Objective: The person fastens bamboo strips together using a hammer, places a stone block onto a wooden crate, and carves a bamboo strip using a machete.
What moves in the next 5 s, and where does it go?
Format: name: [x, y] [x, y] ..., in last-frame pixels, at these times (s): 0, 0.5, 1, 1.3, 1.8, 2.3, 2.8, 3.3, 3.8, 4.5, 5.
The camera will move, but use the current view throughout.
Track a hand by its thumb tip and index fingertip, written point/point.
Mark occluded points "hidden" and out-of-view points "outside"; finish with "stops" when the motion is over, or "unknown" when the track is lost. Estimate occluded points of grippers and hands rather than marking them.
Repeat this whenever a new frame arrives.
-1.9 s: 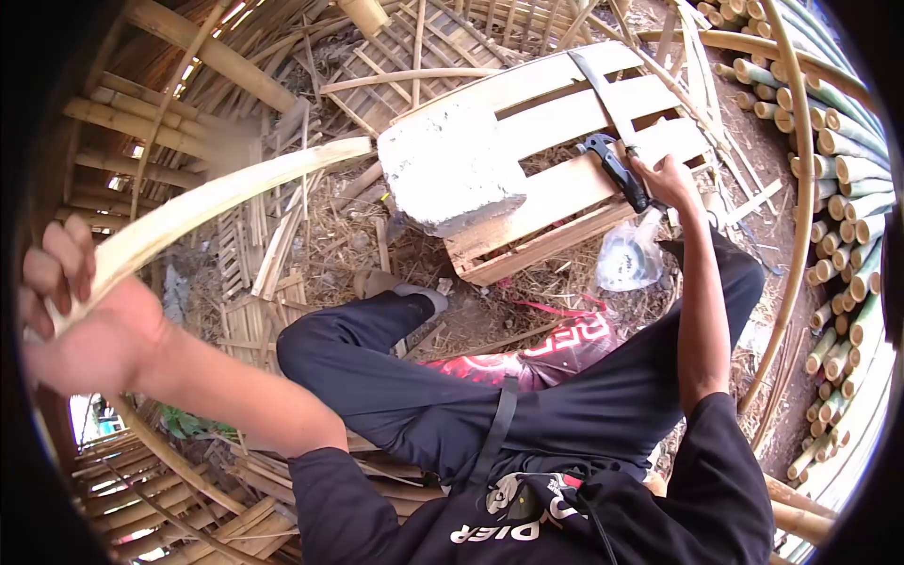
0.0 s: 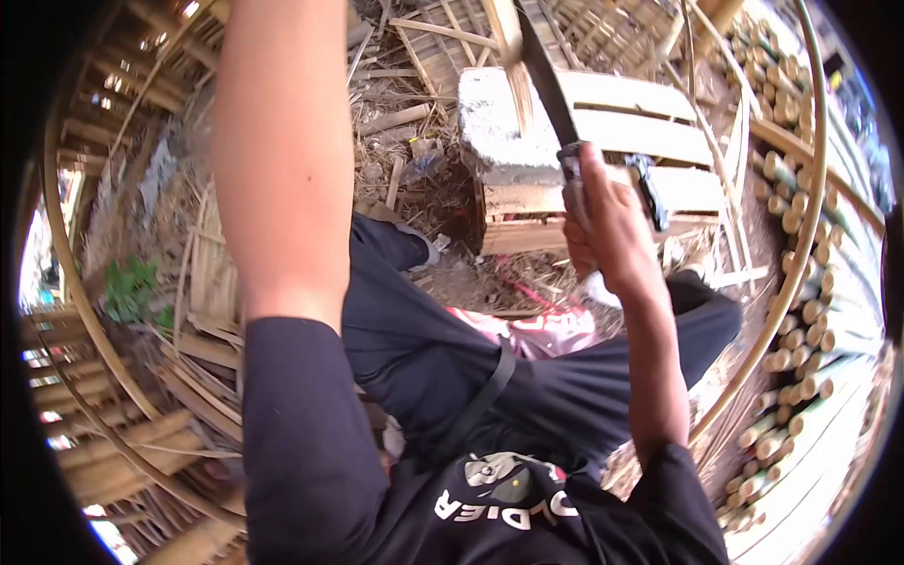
flat bamboo strip: hidden hidden [475, 7] outside [337, 64] [328, 103] [332, 104] [338, 102] [334, 107] stops
machete: hidden hidden [540, 95] [535, 119] [509, 113] [510, 122] [514, 138] [522, 131] [520, 138] [529, 133] [519, 131]

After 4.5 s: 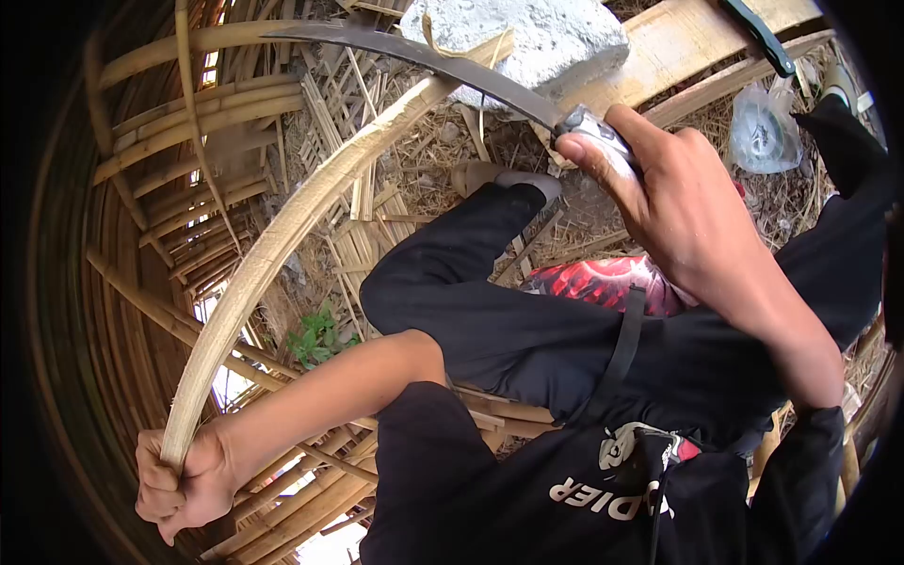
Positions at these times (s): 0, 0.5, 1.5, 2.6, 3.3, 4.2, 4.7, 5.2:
grey stone block: [516, 45] [516, 45] [516, 45] [516, 45] [516, 45] [502, 25] [493, 24] outside
flat bamboo strip: [299, 215] [299, 208] [307, 204] [311, 217] [220, 294] [418, 136] [411, 134] [370, 119]
machete: [473, 75] [424, 118] [430, 100] [510, 24] [536, 25] outside outside outside
left hand: [164, 545]/[175, 509] [152, 528]/[165, 496] [146, 520]/[161, 484] [148, 489]/[161, 457] [120, 390]/[134, 368] [434, 31]/[441, 43] [415, 26]/[436, 31] outside
right hand: [574, 150]/[618, 146] [547, 198]/[602, 176] [571, 180]/[609, 159] [605, 142]/[627, 163] [643, 134]/[679, 157] [644, 98]/[671, 149] [656, 93]/[690, 144] [765, 48]/[762, 121]

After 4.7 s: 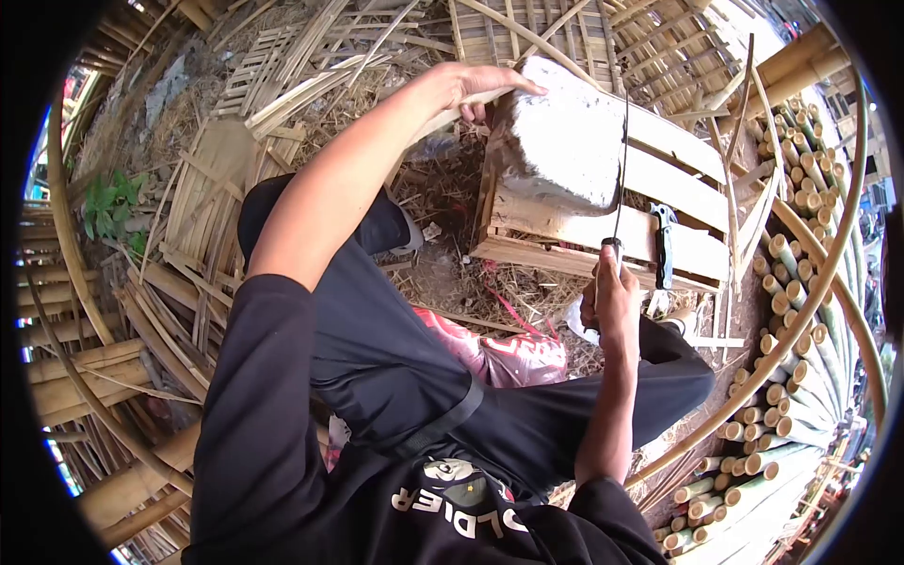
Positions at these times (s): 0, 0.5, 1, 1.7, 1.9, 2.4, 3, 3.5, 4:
grey stone block: [562, 137] [645, 153] [655, 165] [649, 160] [650, 161] [651, 162] [647, 167] [637, 171] [606, 133]
flat bamboo strip: [435, 124] [466, 95] [493, 102] hidden hidden hidden [485, 84] [497, 113] [519, 112]
machete: [621, 177] [701, 206] [681, 238] [692, 214] [664, 240] [688, 220] [660, 223] [645, 234] [688, 227]
left hand: [550, 96]/[520, 96] [695, 148]/[630, 102] [692, 156]/[650, 125] [681, 143]/[639, 122] [686, 151]/[642, 127] [689, 152]/[649, 127] [690, 185]/[633, 128] [684, 166]/[622, 123] [610, 95]/[546, 92]
right hand: [607, 246]/[600, 281] [684, 266]/[654, 292] [681, 274]/[661, 299] [689, 280]/[667, 306] [666, 279]/[642, 306] [672, 279]/[647, 304] [638, 271]/[615, 304] [617, 271]/[593, 298] [657, 270]/[631, 292]

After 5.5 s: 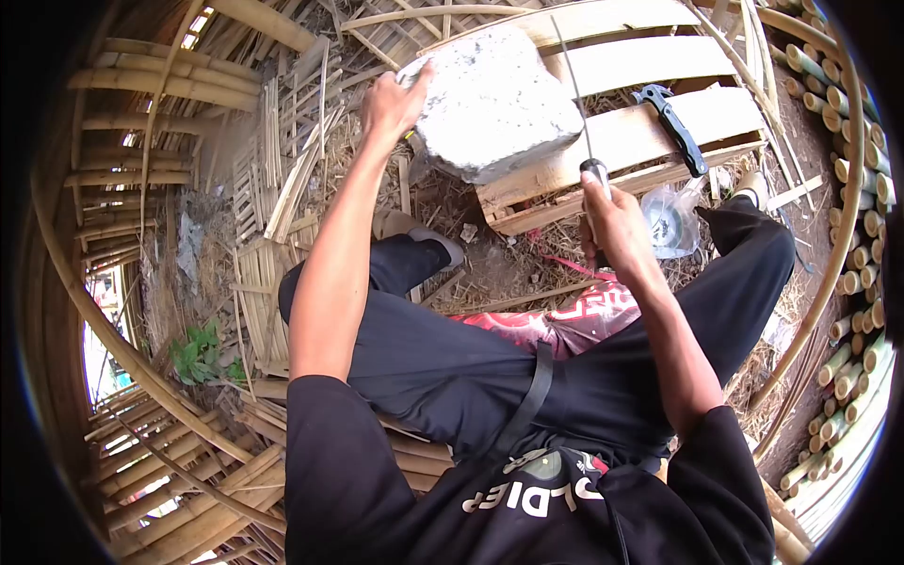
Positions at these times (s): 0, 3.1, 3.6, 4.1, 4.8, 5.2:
flat bamboo strip: hidden hidden hidden [438, 16] [307, 131] [393, 136]
machete: [578, 102] hidden hidden [524, 75] [601, 32] [664, 59]

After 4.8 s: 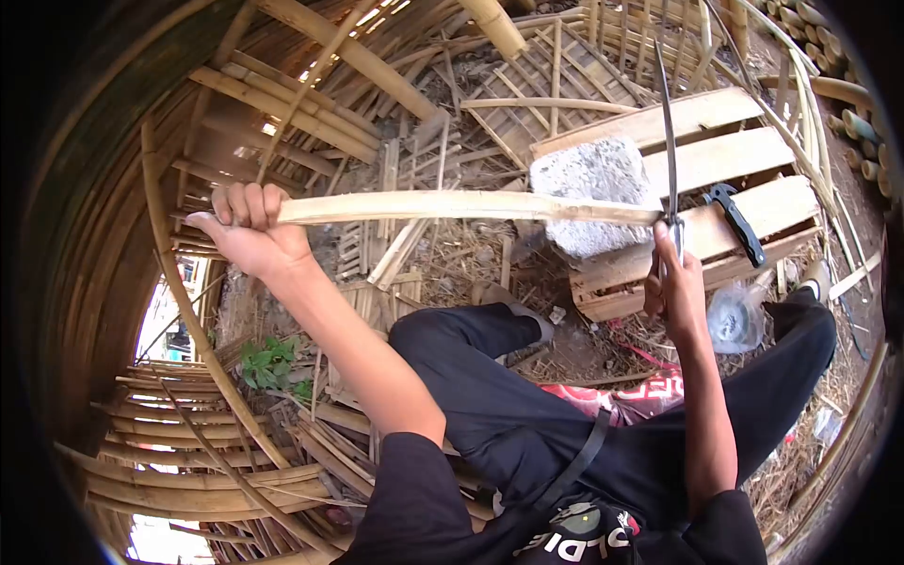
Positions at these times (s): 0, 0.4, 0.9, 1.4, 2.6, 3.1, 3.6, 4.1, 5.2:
flat bamboo strip: [452, 205] [508, 219] [505, 191] [561, 183] [421, 42] [388, 64] [384, 96] [383, 113] [333, 59]
machete: [670, 148] [720, 166] [721, 158] [756, 168] [494, 140] [550, 177] [528, 186] [597, 210] [592, 186]
left hand: [185, 217]/[229, 215] [303, 196]/[333, 201] [344, 160]/[384, 156] [642, 260]/[646, 212] outside [233, 12]/outside [214, 58]/[195, 28] [188, 111]/[169, 81] [171, 31]/outside
right hand: [658, 229]/[661, 268] [683, 229]/[688, 258] [690, 236]/[688, 251] [700, 237]/[700, 242] [562, 294]/[560, 383] [574, 273]/[580, 359] [548, 278]/[564, 353] [596, 276]/[594, 333] [624, 284]/[621, 340]

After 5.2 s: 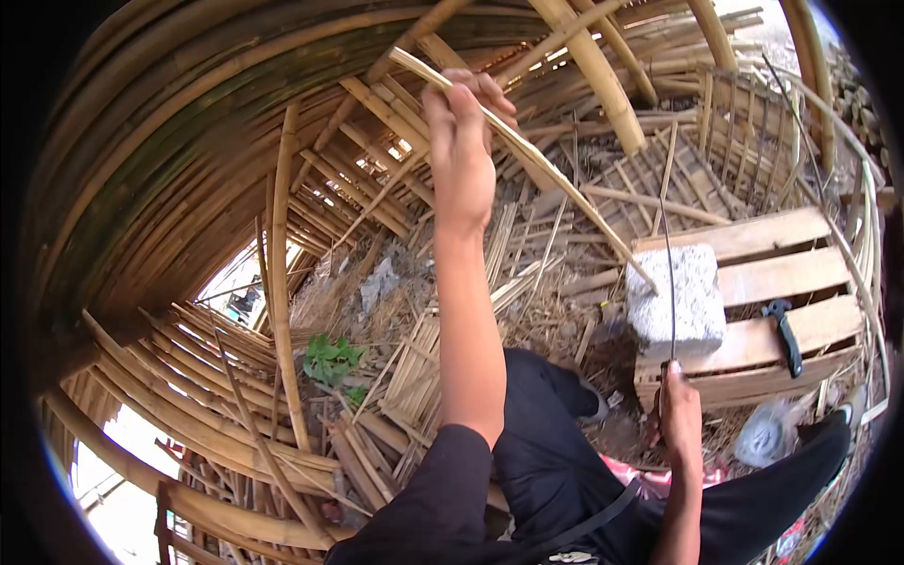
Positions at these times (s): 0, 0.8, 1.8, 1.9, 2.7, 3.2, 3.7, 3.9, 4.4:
flat bamboo strip: [537, 158] [538, 147] [661, 301] [651, 296] [646, 263] [626, 279] [568, 294] [598, 301] [622, 323]
machete: [670, 282] [696, 279] [702, 249] [699, 247] [645, 274] [641, 252] [760, 241] [620, 270] [681, 246]
left hand: [440, 89]/[484, 75] [512, 109]/[550, 106] [687, 290]/[679, 303] [676, 280]/[669, 296] [631, 285]/[617, 291] [623, 292]/[610, 296] [563, 309]/[553, 314] [592, 310]/[579, 311] [616, 332]/[602, 332]
right hand: [676, 363]/[662, 409] [706, 354]/[679, 405] [724, 348]/[733, 384] [721, 345]/[729, 382] [675, 347]/[697, 373] [670, 309]/[701, 336] [753, 266]/[757, 304] [664, 353]/[682, 364] [699, 320]/[711, 355]

